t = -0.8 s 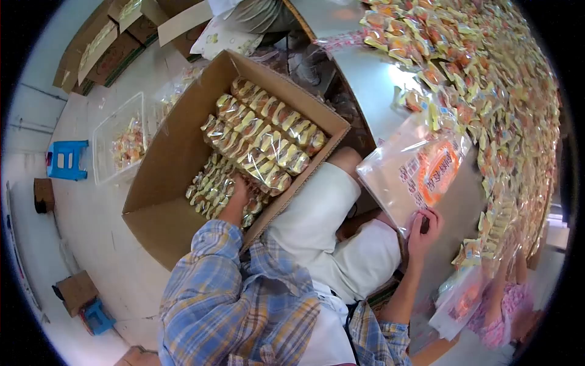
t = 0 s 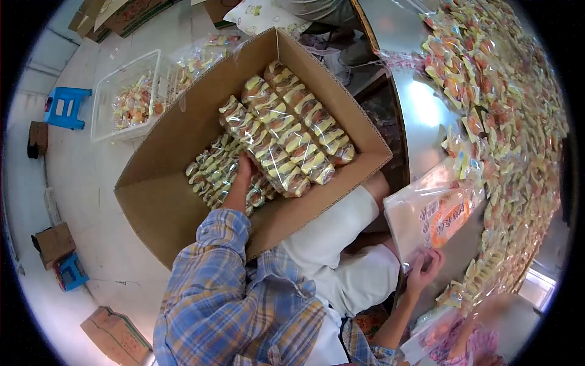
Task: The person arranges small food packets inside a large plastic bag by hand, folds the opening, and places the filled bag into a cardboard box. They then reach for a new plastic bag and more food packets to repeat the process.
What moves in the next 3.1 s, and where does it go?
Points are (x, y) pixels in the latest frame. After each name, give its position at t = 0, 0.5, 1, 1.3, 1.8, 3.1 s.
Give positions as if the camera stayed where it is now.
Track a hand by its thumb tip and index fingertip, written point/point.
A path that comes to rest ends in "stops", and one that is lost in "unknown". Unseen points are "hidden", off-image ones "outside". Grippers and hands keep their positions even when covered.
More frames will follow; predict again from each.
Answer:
clear bag filled with snack packets: (263, 149) (263, 147) (262, 147) (268, 149) (275, 163) (275, 163)
empty clear plastic bag with orange print: (433, 212) (433, 212) (433, 212) (433, 212) (433, 212) (490, 301)
left hand: (241, 147)/(252, 153) (224, 127)/(236, 132) (219, 124)/(222, 126) (269, 121)/(229, 118) (366, 197)/(375, 175) (415, 203)/(430, 201)
right hand: (422, 255)/(425, 252) (421, 255)/(424, 252) (413, 259)/(429, 250) (401, 258)/(417, 250) (443, 275)/(441, 271) (477, 332)/(477, 328)

